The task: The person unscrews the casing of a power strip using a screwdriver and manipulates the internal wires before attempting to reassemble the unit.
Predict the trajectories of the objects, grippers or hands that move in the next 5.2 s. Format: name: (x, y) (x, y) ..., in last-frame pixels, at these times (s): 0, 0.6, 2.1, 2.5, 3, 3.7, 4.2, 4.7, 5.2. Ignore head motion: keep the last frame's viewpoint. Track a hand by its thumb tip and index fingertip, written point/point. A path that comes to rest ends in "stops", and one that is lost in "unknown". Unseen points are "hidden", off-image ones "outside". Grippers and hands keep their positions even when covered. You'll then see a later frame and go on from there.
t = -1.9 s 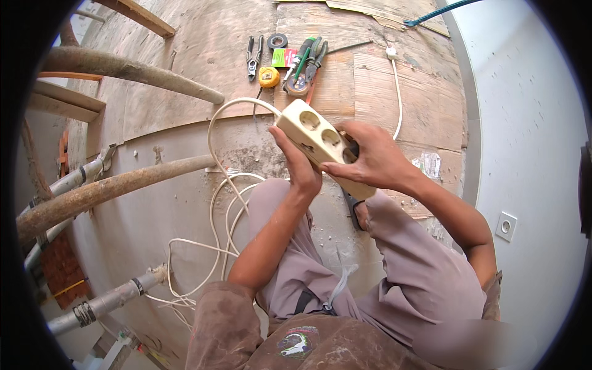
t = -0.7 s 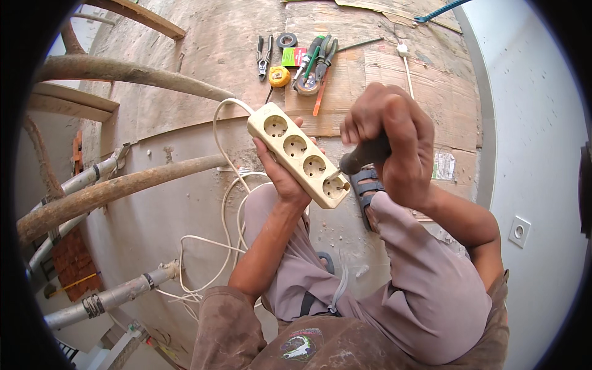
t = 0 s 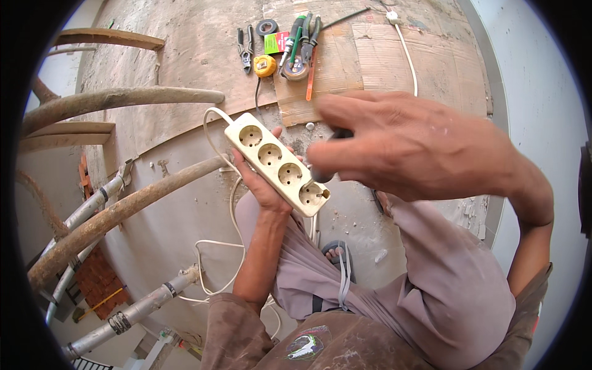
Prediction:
cream four-socket power strip cover: (277, 164) (282, 167) (292, 164) (287, 160) (295, 140) (363, 62) (371, 65) (366, 64) (367, 71)
cream power strip base with wiring and cord: (274, 167) (278, 170) (288, 167) (285, 163) (287, 157) (285, 164) (288, 178) (293, 185) (295, 188)
black-handled screwdriver: (326, 166) (343, 157) (339, 173) (346, 144) (334, 141) hidden hidden hidden (363, 76)
left hand: (230, 152)/(279, 129) (237, 150)/(283, 132) (246, 144)/(298, 129) (240, 146)/(291, 128) (239, 150)/(277, 120) (236, 160)/(275, 126) (247, 166)/(274, 141) (251, 169)/(282, 146) (255, 169)/(285, 147)
right hand: (353, 177)/(339, 150) (349, 185)/(345, 154) (360, 183)/(351, 152) (383, 125)/(351, 68) (321, 178)/(335, 137) (375, 93)/(392, 75) (380, 90)/(391, 69) (366, 76)/(373, 59) (339, 86)/(337, 83)

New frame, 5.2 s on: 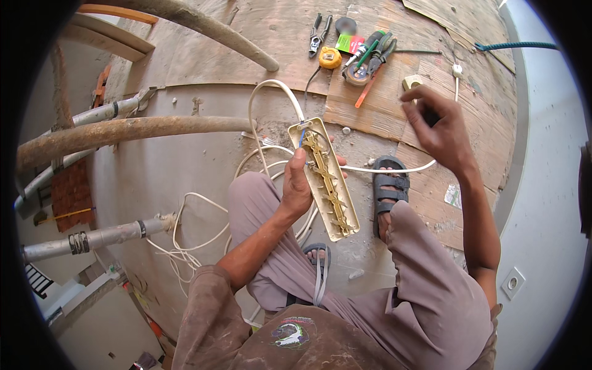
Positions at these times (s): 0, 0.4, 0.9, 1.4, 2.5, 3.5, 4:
cream power strip base with wiring and cord: (324, 179) (329, 183) (331, 186) (330, 186) (338, 191) (325, 189) (315, 198)
black-handled screwdriver: (428, 113) (364, 150) (358, 144) (364, 153) (404, 160) (394, 170) (384, 192)
left hand: (298, 147)/(328, 140) (307, 149)/(340, 151) (313, 150)/(344, 160) (310, 148)/(342, 154) (322, 146)/(354, 154) (313, 145)/(338, 158) (310, 154)/(331, 166)
right hand: (406, 111)/(405, 107) (355, 150)/(338, 134) (349, 150)/(346, 142) (349, 151)/(347, 139) (498, 125)/(471, 113) (410, 177)/(409, 163) (403, 209)/(388, 192)

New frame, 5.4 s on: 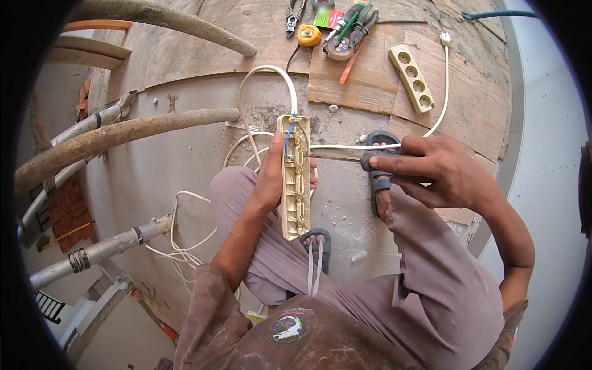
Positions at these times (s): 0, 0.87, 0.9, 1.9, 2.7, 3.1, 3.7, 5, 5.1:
cream four-socket power strip cover: (412, 79) (412, 79) (412, 79) (389, 70) (375, 81) (327, 130) (322, 125) stops
cream power strip base with wiring and cord: (295, 178) (299, 153) (302, 153) (319, 135) (311, 140) (314, 144) (308, 138) stops
black-handled screwdriver: (377, 165) (467, 127) (459, 124) (442, 119) (431, 124) (373, 160) (367, 156) stops
left hand: (273, 133)/(306, 143) (267, 120)/(302, 117) (270, 119)/(305, 115) (283, 111)/(315, 97) (275, 117)/(310, 105) (280, 113)/(307, 97) (277, 114)/(306, 98) (275, 113)/(303, 96) (275, 113)/(302, 95)
right hand: (404, 179)/(378, 163) (448, 89)/(444, 91) (439, 89)/(439, 89) (412, 119)/(413, 83) (396, 132)/(403, 91) (348, 176)/(353, 117) (339, 171)/(345, 117) (334, 178)/(337, 120) (334, 178)/(337, 117)

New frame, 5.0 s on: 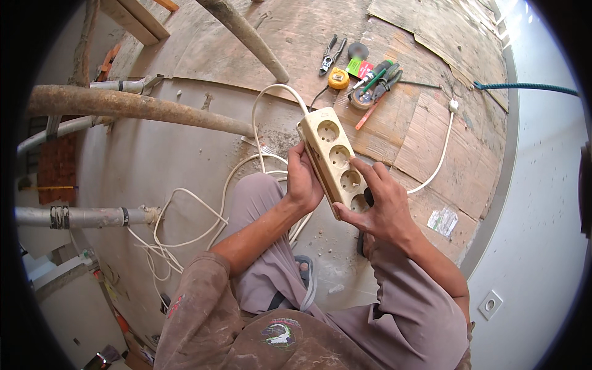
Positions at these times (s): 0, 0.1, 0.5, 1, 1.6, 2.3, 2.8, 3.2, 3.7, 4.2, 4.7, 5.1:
cream four-socket power strip cover: (337, 162) (337, 162) (332, 162) (317, 154) (311, 170) (308, 171) (308, 171) (309, 169) (314, 169) (314, 168) (317, 166) (318, 173)
cream power strip base with wiring and cord: (321, 171) (320, 171) (319, 169) (302, 158) (300, 178) (297, 178) (302, 174) (299, 175) (300, 176) (301, 175) (302, 172) (310, 176)
black-handled screwdriver: (369, 197) (370, 196) (372, 185) (343, 165) (342, 197) (339, 198) (339, 199) (339, 195) (343, 192) (344, 191) (346, 188) (367, 173)
left hand: (301, 141)/(329, 133) (301, 141)/(328, 132) (302, 138)/(328, 133) (287, 132)/(308, 123) (270, 139)/(302, 127) (268, 142)/(301, 129) (268, 142)/(304, 129) (273, 142)/(304, 129) (272, 139)/(303, 130) (272, 139)/(304, 132) (280, 139)/(315, 134) (314, 149)/(328, 142)
right hand: (342, 208)/(355, 161) (342, 208)/(356, 158) (349, 182)/(351, 158) (322, 184)/(337, 141) (322, 212)/(328, 158) (320, 212)/(325, 161) (322, 213)/(327, 161) (321, 210)/(330, 159) (323, 210)/(330, 158) (321, 209)/(330, 156) (322, 204)/(334, 153) (344, 168)/(349, 148)

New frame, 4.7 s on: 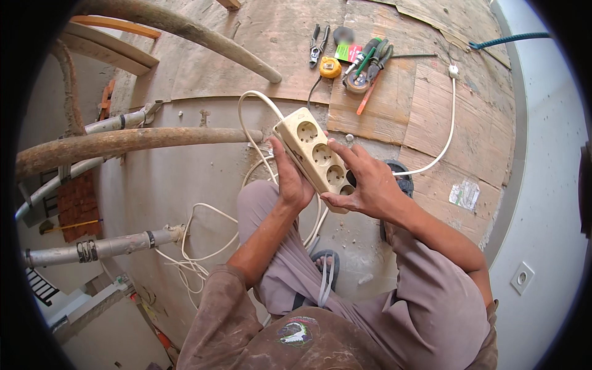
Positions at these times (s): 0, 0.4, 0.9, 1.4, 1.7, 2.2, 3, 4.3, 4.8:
cream four-socket power strip cover: (319, 160) (321, 167) (334, 161) (357, 139) (403, 119) (410, 124) (403, 120) (316, 166) (313, 165)
cream power strip base with wiring and cord: (306, 168) (314, 172) (321, 170) (322, 166) (321, 167) (313, 167) (315, 168) (307, 173) (302, 172)
black-handled screwdriver: (352, 178) (368, 159) (362, 166) (390, 185) (416, 171) (409, 169) (405, 167) (340, 183) (339, 182)
left hand: (276, 141)/(312, 128) (311, 145)/(327, 134) (295, 139)/(324, 134) (296, 139)/(321, 135) (291, 138)/(321, 135) (286, 138)/(316, 134) (287, 137)/(320, 136) (281, 150)/(311, 132) (278, 151)/(307, 132)
right hand: (329, 198)/(333, 145) (342, 159)/(345, 136) (338, 182)/(346, 138) (367, 151)/(361, 123) (419, 121)/(397, 116) (424, 125)/(403, 118) (418, 120)/(398, 120) (323, 198)/(331, 149) (317, 198)/(328, 148)

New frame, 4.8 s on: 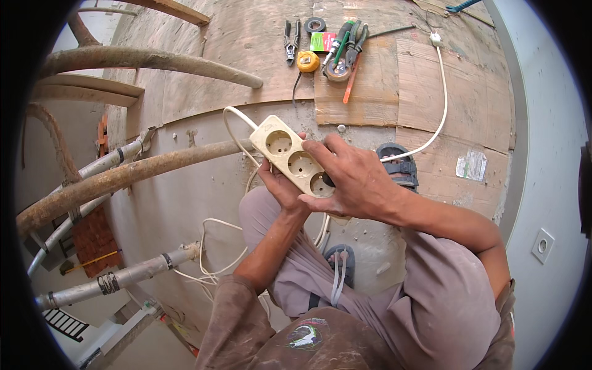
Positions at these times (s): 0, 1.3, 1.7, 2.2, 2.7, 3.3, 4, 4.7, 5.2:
black-handled screwdriver: (328, 179) (335, 176) (343, 181) (333, 178) (329, 178) (336, 168) (343, 159) hidden hidden
left hand: (265, 158)/(290, 133) (263, 159)/(285, 132) (262, 161)/(283, 134) (263, 161)/(287, 135) (265, 160)/(290, 135) (259, 163)/(285, 136) (305, 147)/(302, 134) (293, 154)/(306, 137) (277, 156)/(297, 127)
right hand: (309, 199)/(310, 146) (316, 195)/(313, 145) (321, 201)/(318, 149) (313, 200)/(309, 146) (310, 198)/(303, 141) (311, 204)/(302, 152) (322, 179)/(318, 134) (409, 98)/(405, 97) (400, 92)/(401, 91)

